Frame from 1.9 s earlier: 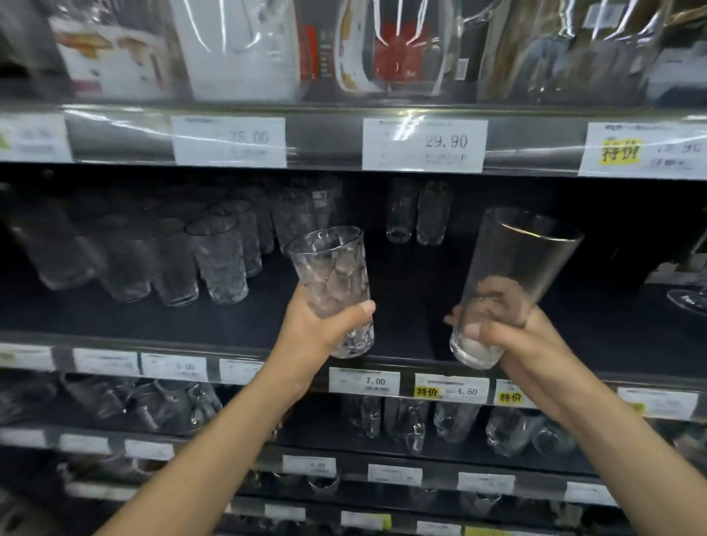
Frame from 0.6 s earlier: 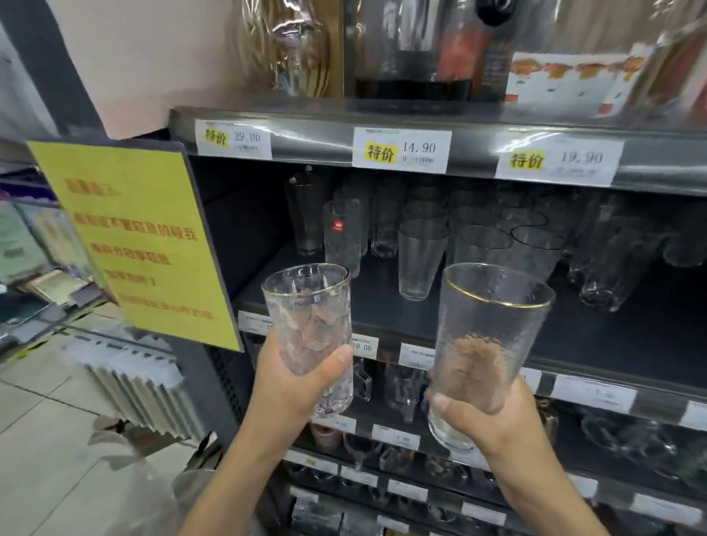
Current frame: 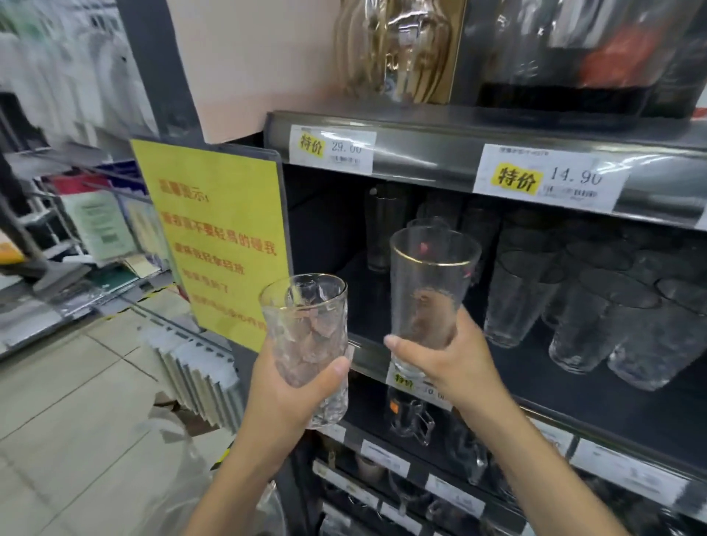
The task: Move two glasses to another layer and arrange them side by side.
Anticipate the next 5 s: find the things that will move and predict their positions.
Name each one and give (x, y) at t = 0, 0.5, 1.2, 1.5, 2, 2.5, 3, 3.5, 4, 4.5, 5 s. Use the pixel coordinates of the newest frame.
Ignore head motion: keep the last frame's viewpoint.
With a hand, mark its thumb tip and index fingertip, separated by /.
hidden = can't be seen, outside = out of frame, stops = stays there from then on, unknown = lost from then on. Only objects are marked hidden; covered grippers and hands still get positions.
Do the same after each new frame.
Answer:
dimpled gold-rimmed glass: (309, 347) (281, 335) (288, 334) (283, 336) (272, 343) (266, 347) (295, 356) (458, 405) (686, 493) outside outside
tall tapered gold-rimmed glass: (429, 296) (369, 256) (370, 243) (371, 240) (371, 240) (371, 242) (366, 252) stops
left hand: (350, 365)/(321, 321) (327, 358)/(295, 312) (316, 362)/(305, 313) (314, 363)/(302, 312) (298, 372)/(294, 320) (291, 375)/(288, 324) (330, 386)/(309, 349) (509, 462)/(487, 394) outside/(689, 459) outside outside
right hand: (384, 342)/(410, 298) (338, 278)/(372, 257) (344, 272)/(380, 256) (346, 269)/(381, 251) (346, 268)/(383, 249) (347, 273)/(380, 255) (375, 312)/(394, 296) (574, 414)/(581, 385) outside outside outside

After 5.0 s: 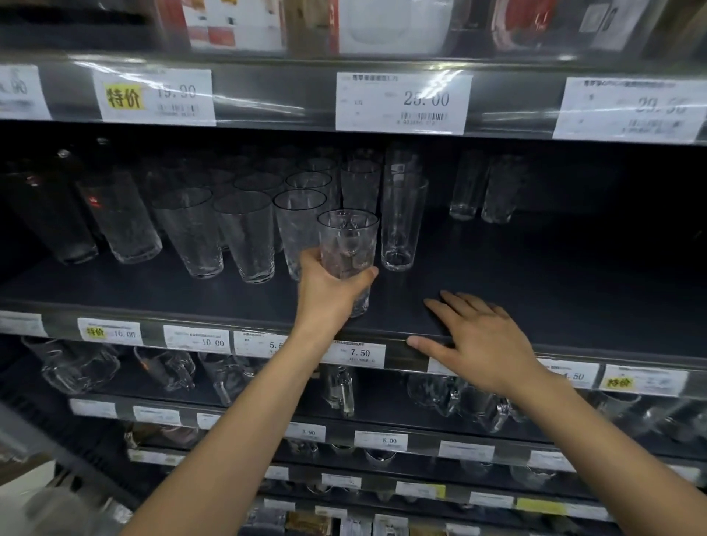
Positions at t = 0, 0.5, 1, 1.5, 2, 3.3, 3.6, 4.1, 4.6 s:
dimpled gold-rimmed glass: (348, 259) (350, 257) (355, 243) (357, 222) (355, 215) stops
left hand: (378, 266)/(333, 248) (380, 269)/(328, 258) (368, 260)/(337, 261) (365, 241)/(342, 240) (360, 235)/(335, 227) (361, 232)/(340, 241) (361, 234)/(340, 244) (356, 236)/(342, 250) (363, 263)/(359, 281)

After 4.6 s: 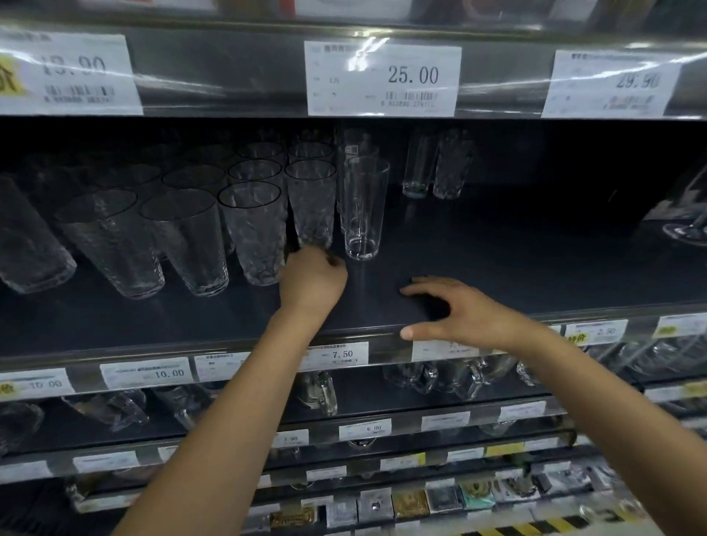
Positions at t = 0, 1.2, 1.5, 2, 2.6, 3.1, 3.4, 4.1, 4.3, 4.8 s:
narrow faceted clear glass: (419, 165) (426, 160) (425, 161) (425, 166) (452, 206) (390, 255) (263, 297) (91, 324) (84, 323) (78, 319)
second dimpled gold-rimmed glass: (453, 166) (457, 164) (458, 165) (473, 168) (499, 197) (476, 254) (377, 274) (312, 251) (309, 244) (307, 239)
left hand: (330, 258)/(329, 277) (425, 181)/(404, 167) (432, 179)/(403, 163) (438, 186)/(406, 172) (465, 230)/(441, 210) (423, 274)/(388, 250) (310, 309)/(278, 285) (163, 331)/(123, 309) (157, 328)/(121, 307) (145, 328)/(109, 305)
right hand: (403, 331)/(398, 289) (444, 179)/(448, 172) (444, 179)/(450, 172) (450, 178)/(457, 172) (473, 215)/(472, 211) (444, 282)/(446, 251) (348, 302)/(365, 252) (285, 267)/(324, 232) (285, 260)/(321, 229) (286, 255)/(319, 226)

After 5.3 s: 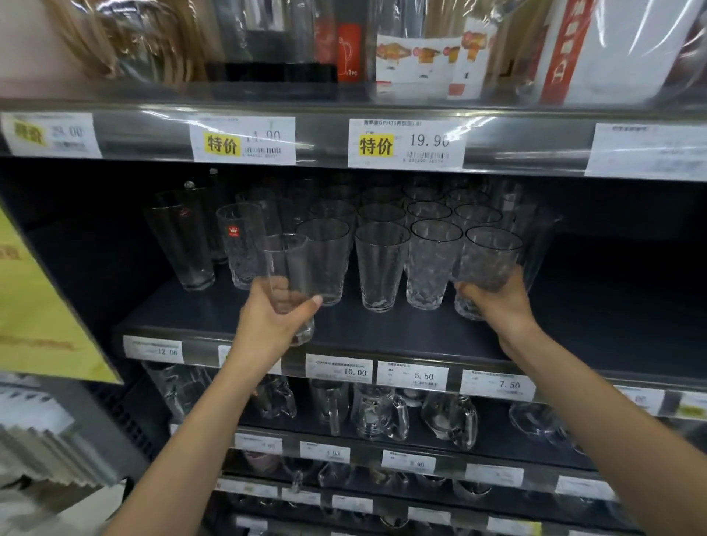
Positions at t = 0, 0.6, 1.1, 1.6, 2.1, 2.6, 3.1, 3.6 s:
narrow faceted clear glass: (289, 287) (274, 273) (278, 265) (282, 253) (286, 244) stops
left hand: (321, 295)/(290, 281) (288, 280)/(266, 268) (293, 282)/(260, 270) (293, 268)/(265, 288) (294, 261)/(274, 277) (293, 263)/(277, 280) (291, 266)/(277, 283) (289, 267)/(275, 280)

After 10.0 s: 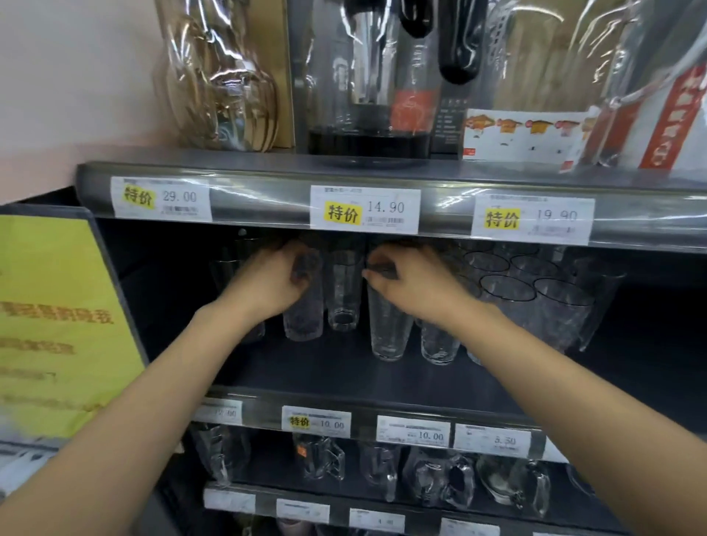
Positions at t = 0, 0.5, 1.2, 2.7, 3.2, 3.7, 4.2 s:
tall tapered gold-rimmed glass: (230, 279) (230, 279) (230, 279) (242, 289) (239, 296) stops
tall slim clear glass: (601, 301) (601, 301) (601, 301) (601, 301) (601, 301) (633, 301) (577, 300)
left hand: (307, 275)/(307, 251) (302, 284)/(301, 266) (300, 287)/(300, 267) (250, 307)/(212, 289) (386, 303)/(379, 306) (604, 316)/(574, 282) (603, 315)/(570, 292)
right hand: (362, 271)/(369, 266) (338, 274)/(340, 265) (342, 270)/(342, 265) (290, 287)/(292, 261) (492, 304)/(487, 288) (628, 302)/(639, 275) (581, 307)/(596, 283)

